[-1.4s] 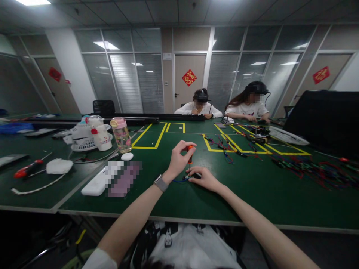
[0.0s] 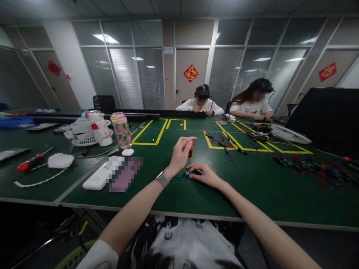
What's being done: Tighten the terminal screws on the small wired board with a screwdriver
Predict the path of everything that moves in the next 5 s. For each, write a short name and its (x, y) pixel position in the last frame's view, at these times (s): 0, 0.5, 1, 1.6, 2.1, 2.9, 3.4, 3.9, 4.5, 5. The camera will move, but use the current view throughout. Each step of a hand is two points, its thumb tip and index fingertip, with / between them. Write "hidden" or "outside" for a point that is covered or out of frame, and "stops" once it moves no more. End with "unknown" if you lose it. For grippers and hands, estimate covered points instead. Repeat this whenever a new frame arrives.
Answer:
left hand: (191, 142)/(197, 140) (194, 143)/(196, 140) (196, 146)/(198, 140) (196, 146)/(197, 142) (195, 145)/(199, 142) (198, 148)/(199, 145) (196, 147)/(198, 142) (192, 145)/(198, 139) (190, 149)/(198, 142) (192, 148)/(196, 142)

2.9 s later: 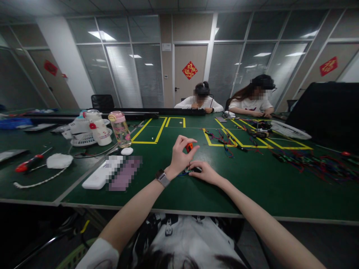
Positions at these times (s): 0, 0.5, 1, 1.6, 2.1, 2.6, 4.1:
left hand: (197, 146)/(198, 142) (195, 144)/(198, 140) (192, 143)/(198, 137) stops

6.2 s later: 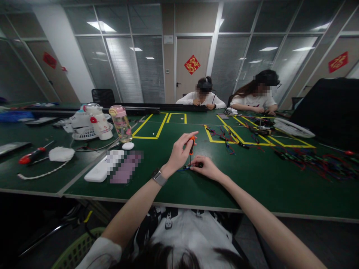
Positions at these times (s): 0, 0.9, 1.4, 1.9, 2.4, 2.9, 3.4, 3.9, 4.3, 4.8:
left hand: (193, 141)/(199, 133) (193, 141)/(198, 134) (194, 142)/(197, 133) (196, 143)/(198, 135) (194, 141)/(195, 136) (194, 141)/(194, 139) (192, 139)/(193, 134) (194, 141)/(197, 137) (195, 142)/(196, 136) (193, 141)/(197, 133)

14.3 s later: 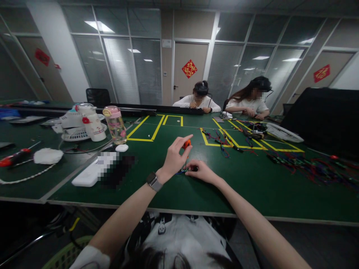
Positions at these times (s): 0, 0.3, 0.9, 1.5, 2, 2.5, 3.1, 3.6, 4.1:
right hand: (186, 174)/(184, 170) (186, 174)/(184, 170) (185, 174)/(184, 170) (188, 165)/(187, 168) (185, 171)/(185, 170) stops

